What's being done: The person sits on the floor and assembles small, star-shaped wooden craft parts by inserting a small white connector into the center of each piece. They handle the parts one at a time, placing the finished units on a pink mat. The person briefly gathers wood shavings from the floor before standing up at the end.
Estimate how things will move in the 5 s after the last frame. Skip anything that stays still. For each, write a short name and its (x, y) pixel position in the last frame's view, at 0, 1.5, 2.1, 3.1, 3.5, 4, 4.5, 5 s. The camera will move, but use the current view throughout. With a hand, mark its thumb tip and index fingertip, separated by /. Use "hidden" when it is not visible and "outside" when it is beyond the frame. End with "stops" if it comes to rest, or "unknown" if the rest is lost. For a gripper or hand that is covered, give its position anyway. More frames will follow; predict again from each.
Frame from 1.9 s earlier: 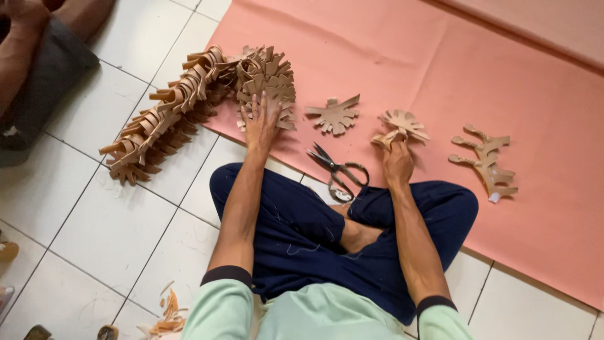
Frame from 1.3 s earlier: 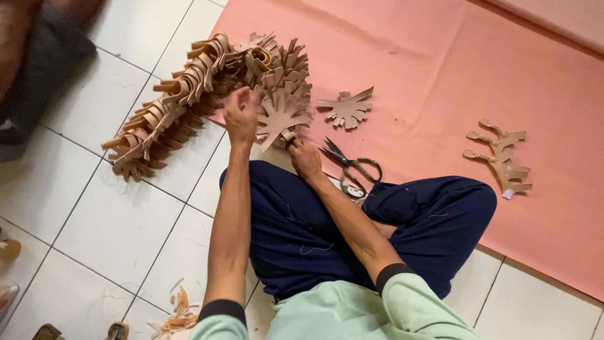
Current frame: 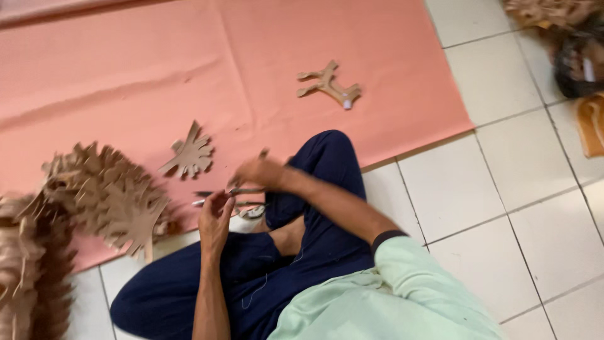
tan branched strap with white tab: (257, 172) (298, 205) (357, 232) (312, 223) (310, 209) (308, 209) (305, 222) (305, 234)
tan star-shaped cutout: (190, 154) (190, 154) (190, 154) (190, 154) (191, 146) (192, 155) (194, 155) (229, 167)
left hand: (228, 200)/(223, 194) (255, 185)/(249, 179) (323, 194)/(321, 185) (254, 174)/(253, 171) (181, 144)/(167, 133) (175, 144)/(167, 144) (201, 180)/(193, 177) (239, 206)/(228, 190)
right hand: (239, 187)/(232, 178) (262, 193)/(259, 179) (325, 197)/(322, 193) (290, 185)/(286, 183) (288, 181)/(284, 180) (284, 181)/(281, 180) (277, 185)/(273, 187) (263, 200)/(256, 196)

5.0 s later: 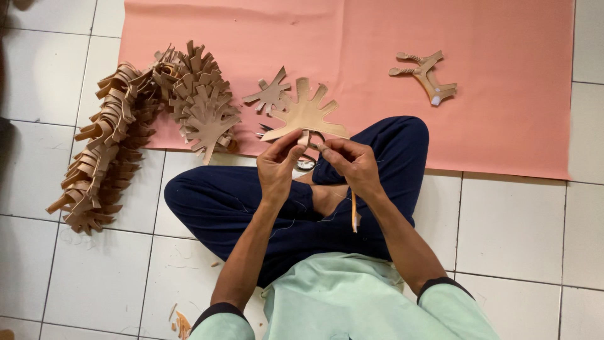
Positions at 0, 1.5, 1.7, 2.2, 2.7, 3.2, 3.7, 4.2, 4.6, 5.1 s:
tan branched strap with white tab: (353, 196) (355, 190) (356, 189) (357, 184) (349, 192) (346, 199) (357, 203) (354, 197) (349, 194) (335, 187)
tan star-shaped cutout: (305, 114) (290, 134) (290, 137) (300, 142) (300, 144) (301, 136) (310, 152) (310, 148) (309, 139) (303, 162)
left hand: (303, 149)/(298, 131) (306, 145)/(297, 136) (306, 149)/(301, 140) (301, 158)/(300, 142) (303, 163)/(304, 150) (302, 154)/(300, 144) (304, 161)/(303, 158) (303, 158)/(304, 155) (306, 148)/(301, 145) (299, 152)/(298, 155)
right hand: (326, 152)/(321, 147) (314, 142)/(310, 144) (313, 147)/(311, 147) (311, 163)/(310, 155) (315, 168)/(317, 160) (310, 162)/(308, 138) (310, 170)/(309, 154) (309, 166)/(309, 152) (309, 155)/(306, 140) (313, 156)/(312, 144)

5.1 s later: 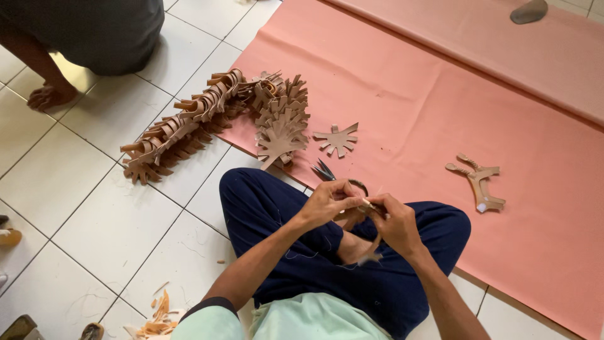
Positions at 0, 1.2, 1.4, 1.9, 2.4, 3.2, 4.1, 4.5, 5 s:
tan branched strap with white tab: (375, 244) (374, 251) (373, 236) (368, 239) (355, 230) (342, 202) (290, 152) (278, 150) (282, 150)
tan star-shaped cutout: (355, 210) (357, 193) (364, 186) (355, 173) (351, 178) (345, 177) (292, 129) (280, 132) (280, 129)
left hand: (360, 199)/(357, 201) (365, 188)/(358, 193) (364, 190)/(360, 178) (360, 216)/(369, 206) (363, 238)/(368, 219) (341, 205)/(341, 203) (290, 151)/(288, 144) (281, 151)/(267, 141) (292, 174)/(285, 167)
right hand: (366, 208)/(370, 198) (364, 212)/(364, 201) (375, 201)/(372, 194) (374, 195)/(370, 185) (367, 190)/(363, 184) (352, 200)/(356, 190) (330, 179)/(334, 169) (367, 198)/(367, 195) (464, 179)/(474, 159)

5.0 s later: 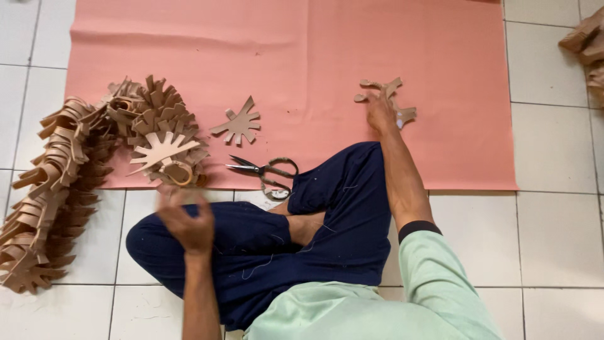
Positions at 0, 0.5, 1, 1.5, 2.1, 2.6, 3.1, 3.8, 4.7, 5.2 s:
tan branched strap with white tab: (389, 104) (336, 112) (261, 180) (261, 185) (290, 171) (282, 173) (267, 191) (273, 194) (273, 198) (280, 180)
tan star-shaped cutout: (238, 124) (238, 124) (238, 124) (238, 124) (240, 118) (241, 109) (242, 150) (258, 160) (257, 166) (267, 161)
left hand: (197, 192)/(184, 190) (251, 183)/(245, 178) (247, 169)/(248, 165) (252, 175)/(251, 168) (240, 102)/(228, 82) (231, 104)/(228, 104) (240, 169)/(238, 159) (255, 176)/(254, 168) stops
right hand: (368, 104)/(369, 80) (309, 116)/(308, 111) (248, 181)/(249, 168) (251, 181)/(251, 175) (284, 135)/(282, 137) (269, 139)/(269, 142) (256, 161)/(252, 161) (258, 178)/(259, 173) (265, 180)/(267, 173) (268, 174)/(269, 161)

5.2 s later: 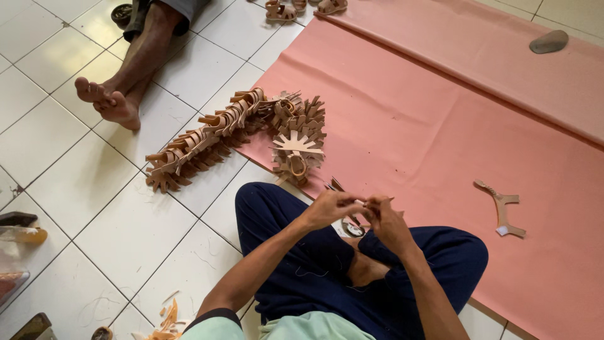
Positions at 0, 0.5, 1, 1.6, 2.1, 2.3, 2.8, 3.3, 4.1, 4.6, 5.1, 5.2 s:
tan branched strap with white tab: (376, 219) (377, 243) (378, 250) (368, 249) (361, 253) (372, 260) (370, 253) (368, 258) (363, 248) (369, 245) (377, 255) (384, 251)
tan star-shaped cutout: (366, 202) (360, 199) (359, 201) (376, 202) (377, 205) (374, 206) (372, 199) (369, 205) (370, 204) (370, 206) (382, 208) (387, 209)
left hand: (360, 208)/(363, 198) (365, 212)/(366, 198) (361, 214)/(363, 205) (368, 208)/(364, 202) (364, 208)/(362, 205) (365, 210)/(362, 207) (367, 209)/(367, 200) (362, 217)/(360, 214) (360, 211)/(357, 210) (362, 219)/(360, 212) (360, 219)/(357, 213) (363, 218)/(362, 213)
right hand: (366, 210)/(373, 200) (367, 216)/(370, 204) (363, 218)/(365, 208) (367, 217)/(370, 199) (363, 219)/(369, 203) (362, 221)/(367, 205) (367, 211)/(375, 198) (364, 221)/(368, 210) (363, 220)/(368, 203) (369, 220)/(373, 207) (366, 223)/(367, 212) (367, 223)/(372, 213)

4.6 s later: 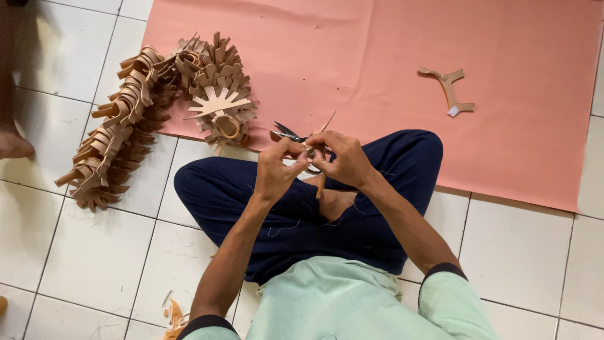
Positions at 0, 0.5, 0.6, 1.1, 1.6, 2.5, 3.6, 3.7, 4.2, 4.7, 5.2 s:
tan branched strap with white tab: (321, 179) (333, 185) (337, 179) (335, 186) (334, 199) (341, 184) (317, 168) (316, 159) (314, 153) (317, 154) (312, 145)
tan star-shaped cutout: (308, 140) (322, 136) (326, 135) (314, 142) (304, 144) (311, 146) (313, 134) (319, 125) (306, 131) (316, 121) (332, 127)
left hand: (305, 155)/(302, 149) (304, 156)/(300, 151) (305, 154)/(304, 149) (299, 146)/(303, 146) (307, 138)/(310, 135) (279, 140)/(282, 139) (328, 184)/(325, 168) (318, 166)/(318, 163) (309, 156)/(313, 151) (312, 175)/(297, 153) (289, 147)/(291, 147)
right hand: (313, 154)/(311, 139) (312, 157)/(309, 146) (313, 157)/(313, 145) (317, 156)/(319, 145) (316, 159)/(315, 148) (341, 144)/(337, 140) (338, 134)/(332, 132) (341, 132)/(334, 129) (330, 147)/(326, 137) (336, 140)/(334, 132) (351, 143)/(347, 140)

